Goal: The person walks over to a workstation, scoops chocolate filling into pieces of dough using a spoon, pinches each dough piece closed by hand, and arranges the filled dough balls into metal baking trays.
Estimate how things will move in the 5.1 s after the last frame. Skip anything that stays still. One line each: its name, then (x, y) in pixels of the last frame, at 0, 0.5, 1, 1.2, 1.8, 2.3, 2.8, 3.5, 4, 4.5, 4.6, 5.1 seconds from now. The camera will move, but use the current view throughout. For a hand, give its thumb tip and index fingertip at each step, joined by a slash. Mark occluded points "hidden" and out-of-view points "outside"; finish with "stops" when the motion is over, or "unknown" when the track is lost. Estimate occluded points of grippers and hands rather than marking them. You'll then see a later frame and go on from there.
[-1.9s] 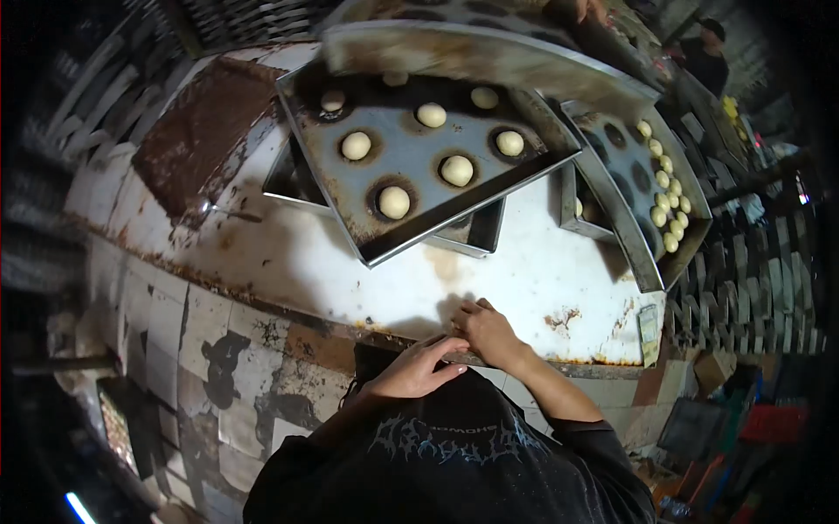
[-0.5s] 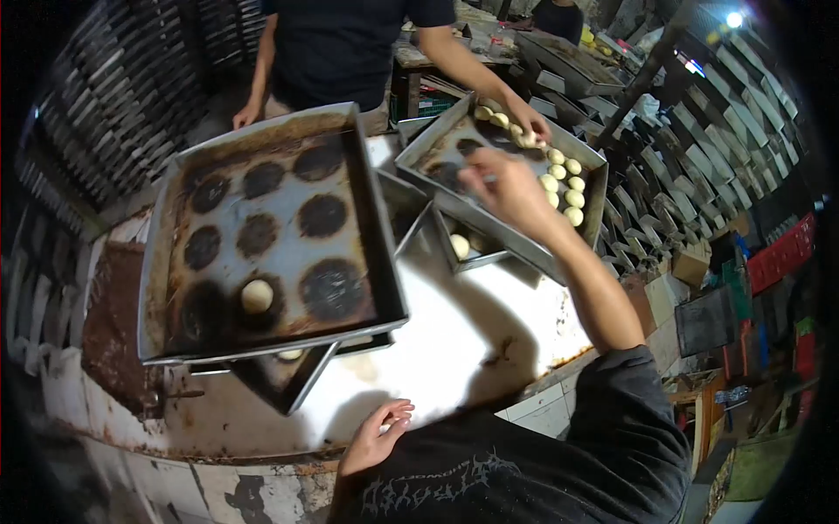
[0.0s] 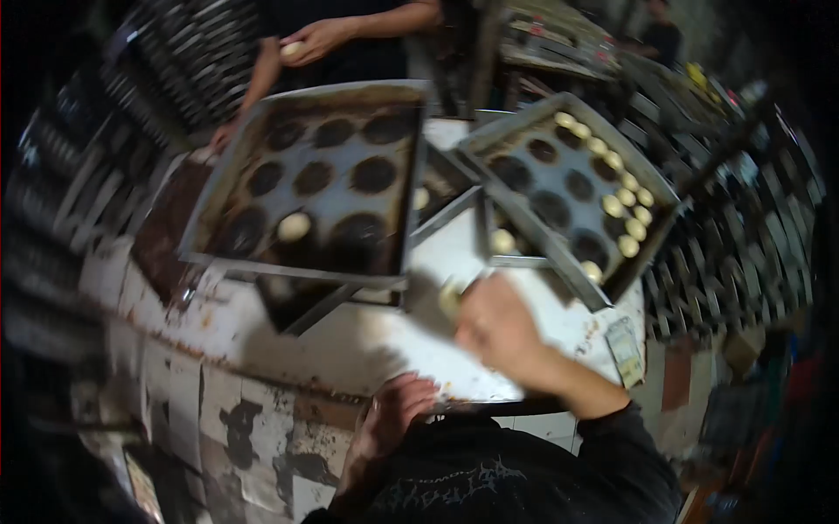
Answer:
metal spoon: (201, 295) (201, 295) (201, 295) (165, 341) (180, 273) (144, 288) (203, 285) (203, 304) stops
pale dough ball: (451, 301) (273, 479) (202, 407) (194, 368) (136, 317) (144, 293) (151, 312) (180, 394) (230, 435) (373, 406) (398, 409) (418, 384)
left hand: (385, 395)/(416, 379) (244, 501)/(249, 476) (184, 408)/(190, 399) (175, 369)/(177, 354) (116, 317)/(129, 303) (121, 284)/(129, 276) (125, 307)/(134, 287) (159, 394)/(160, 379) (208, 446)/(203, 427) (356, 426)/(359, 408) (394, 427)/(400, 406) (412, 374)/(424, 364)
right hand: (462, 324)/(464, 314) (200, 463)/(193, 457) (181, 318)/(183, 315) (147, 336)/(150, 332) (166, 266)/(165, 260) (128, 273)/(130, 269) (190, 289)/(185, 280) (159, 411)/(153, 402) (202, 449)/(191, 435) (364, 434)/(368, 424) (398, 420)/(405, 410) (418, 406)/(422, 393)

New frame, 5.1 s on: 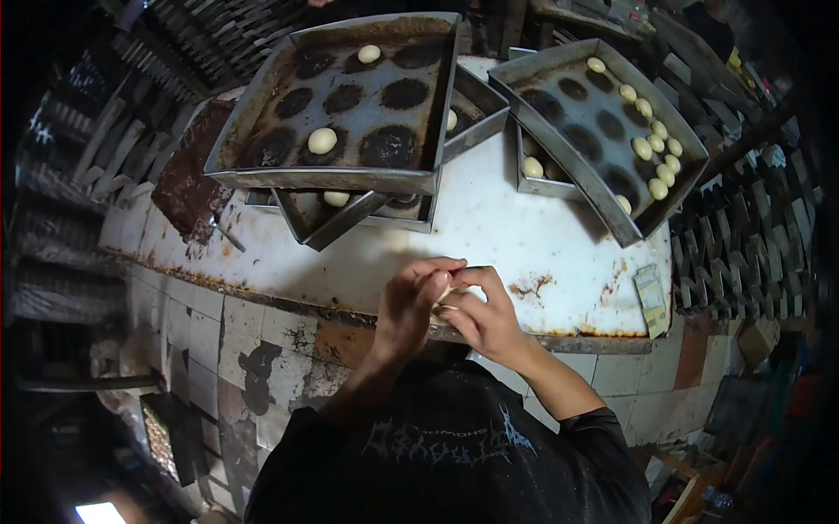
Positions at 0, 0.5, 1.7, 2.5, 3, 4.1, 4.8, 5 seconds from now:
metal spoon: (224, 232) (224, 232) (224, 232) (224, 232) (224, 232) (214, 223) (198, 210) (189, 212)
pale dough ball: (443, 297) (448, 293) hidden (392, 137) stops
pale dough ball: hidden hidden hidden hidden (647, 133) (191, 324) (147, 247) (150, 236)
left hand: (439, 272)/(451, 266) (432, 285)/(434, 260) (319, 307)/(335, 298) (391, 287)/(405, 276) (439, 303)/(450, 296) (193, 325)/(192, 313) (141, 254)/(152, 241) (144, 242)/(154, 233)
right hand: (442, 313)/(448, 297) (454, 278)/(463, 274) (403, 266)/(410, 258) (526, 92)/(533, 80) (645, 132)/(652, 132) (201, 235)/(203, 229) (186, 202)/(185, 199) (172, 208)/(174, 206)

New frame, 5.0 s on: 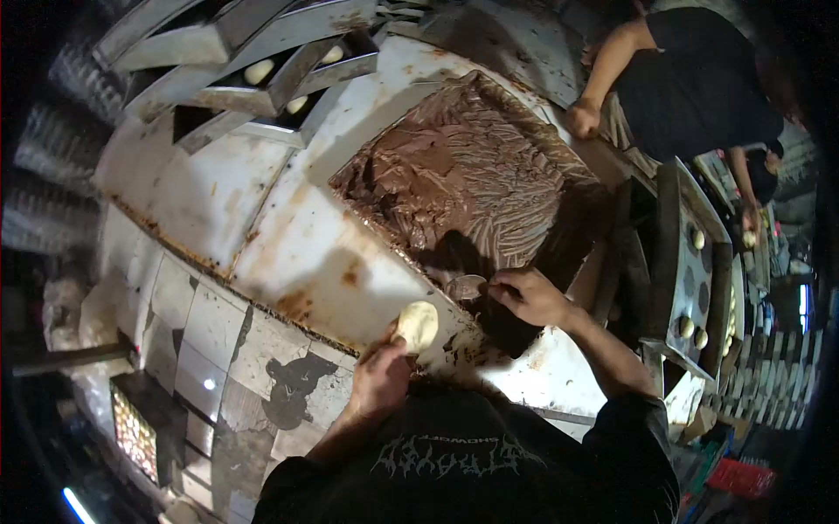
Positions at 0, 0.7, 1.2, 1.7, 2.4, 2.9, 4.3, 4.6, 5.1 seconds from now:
metal spoon: (475, 284) (536, 327) (548, 339) stops
pale dough ball: (416, 327) (519, 388) (542, 464) (572, 494) (671, 409) hidden (670, 314) stops
pale dough ball: hidden hidden hidden hidden hidden hidden hidden (735, 378) (585, 503)
left hand: (411, 345)/(414, 315) (506, 397)/(512, 348) (523, 453)/(535, 438) (568, 496)/(569, 481) (669, 413)/(674, 404) (633, 412)/(635, 406) (665, 422)/(662, 413) (666, 432)/(664, 424) (568, 497)/(566, 487)
right hand: (495, 294)/(490, 285) (555, 345)/(559, 332) (556, 473)/(561, 470) (583, 504)/(586, 503) (677, 388)/(674, 385) (663, 383)/(662, 382) (719, 368)/(718, 364) (737, 376)/(737, 379) outside

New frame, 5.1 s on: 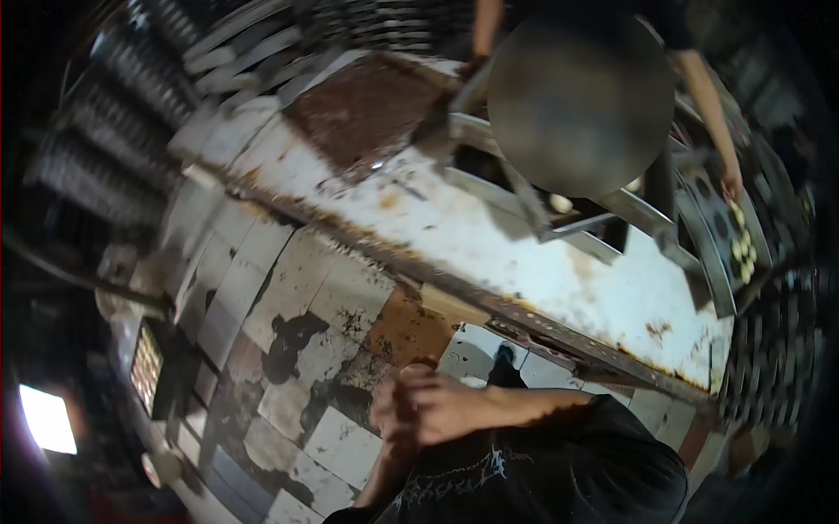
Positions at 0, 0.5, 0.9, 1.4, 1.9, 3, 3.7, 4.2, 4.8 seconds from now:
metal spoon: (397, 182) (384, 167) (319, 127) (310, 129) (363, 146) (394, 184) stops
pale dough ball: (417, 373) (335, 268) (325, 171) (270, 148) (258, 110) (358, 299) (623, 301) (650, 241) (678, 143)
left hand: (419, 382)/(421, 367) (333, 266)/(341, 255) (324, 183)/(328, 165) (260, 147)/(275, 143) (239, 115)/(258, 104) (350, 298)/(357, 273) (633, 309)/(630, 284) (562, 300)/(550, 270) (560, 280)/(574, 266)
right hand: (402, 439)/(385, 420) (381, 174)/(388, 164) (321, 118)/(326, 118) (303, 122)/(308, 120) (359, 143)/(354, 134) (374, 317)/(364, 300) (645, 328)/(646, 318) (642, 283)/(647, 285) (680, 151)/(675, 127)

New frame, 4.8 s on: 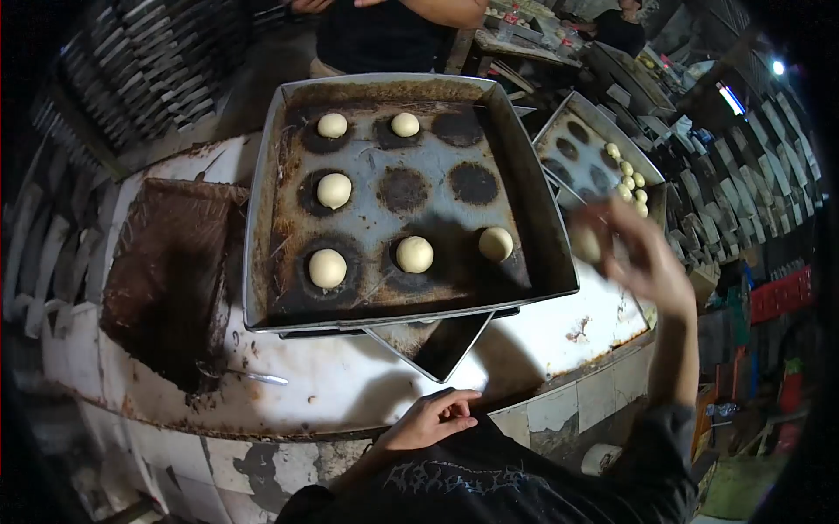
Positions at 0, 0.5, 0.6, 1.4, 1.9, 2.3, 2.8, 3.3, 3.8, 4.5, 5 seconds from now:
metal spoon: (249, 375) (249, 375) (249, 375) (249, 375) (249, 375) (195, 414) (188, 407) (180, 400) (229, 372) (248, 377) (248, 377)
pale dough ball: (586, 242) (478, 178) stops
pale dough ball: (626, 194) (626, 194) (622, 211) (478, 479) (369, 516) (271, 440) (216, 380) (155, 383) (250, 452) (359, 477) (446, 392)
left hand: (472, 420)/(479, 393) (487, 416)/(486, 389) (504, 406)/(498, 382) (467, 483)/(464, 460) outside (260, 457)/(252, 441) (184, 404)/(183, 391) (110, 434)/(102, 409) (221, 489)/(211, 459) outside/(338, 517) (491, 442)/(470, 433)
right hand: (592, 262)/(580, 218) (576, 164)/(582, 136) (618, 167)/(620, 157) (528, 523)/outside (260, 414)/(257, 395) (212, 425)/(211, 424) (173, 407)/(179, 407) (189, 443)/(154, 422) (240, 423)/(233, 413) outside (502, 468)/(503, 460)

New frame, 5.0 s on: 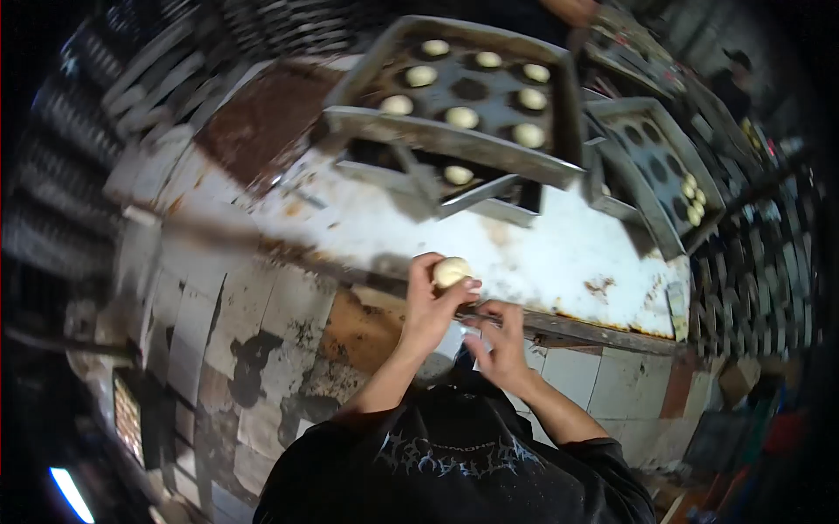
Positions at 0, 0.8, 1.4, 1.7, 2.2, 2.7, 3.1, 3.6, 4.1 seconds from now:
metal spoon: (299, 195) (299, 195) (299, 195) (299, 195) (299, 195) (299, 195) (299, 195) (221, 166) (225, 173)
pale dough ball: (451, 274) hidden hidden (647, 176) (647, 176) (647, 176) hidden hidden hidden
pale dough ball: hidden (689, 188) (689, 188) (689, 188) (688, 171) (490, 262) (269, 348) (218, 208) (217, 183)
left hand: (464, 274)/(448, 256) (488, 270)/(490, 250) (526, 283)/(530, 271) (593, 272)/(594, 257) (593, 272)/(591, 253) (365, 325)/(381, 323) (263, 347)/(273, 332) (216, 221)/(224, 210) (213, 190)/(216, 185)
right hand: (466, 335)/(470, 322) (513, 249)/(514, 251) (729, 122)/(730, 123) (660, 165)/(662, 163) (678, 171)/(685, 175) (362, 410)/(354, 386) (277, 206)/(288, 187) (215, 160)/(215, 160) (210, 165)/(207, 160)

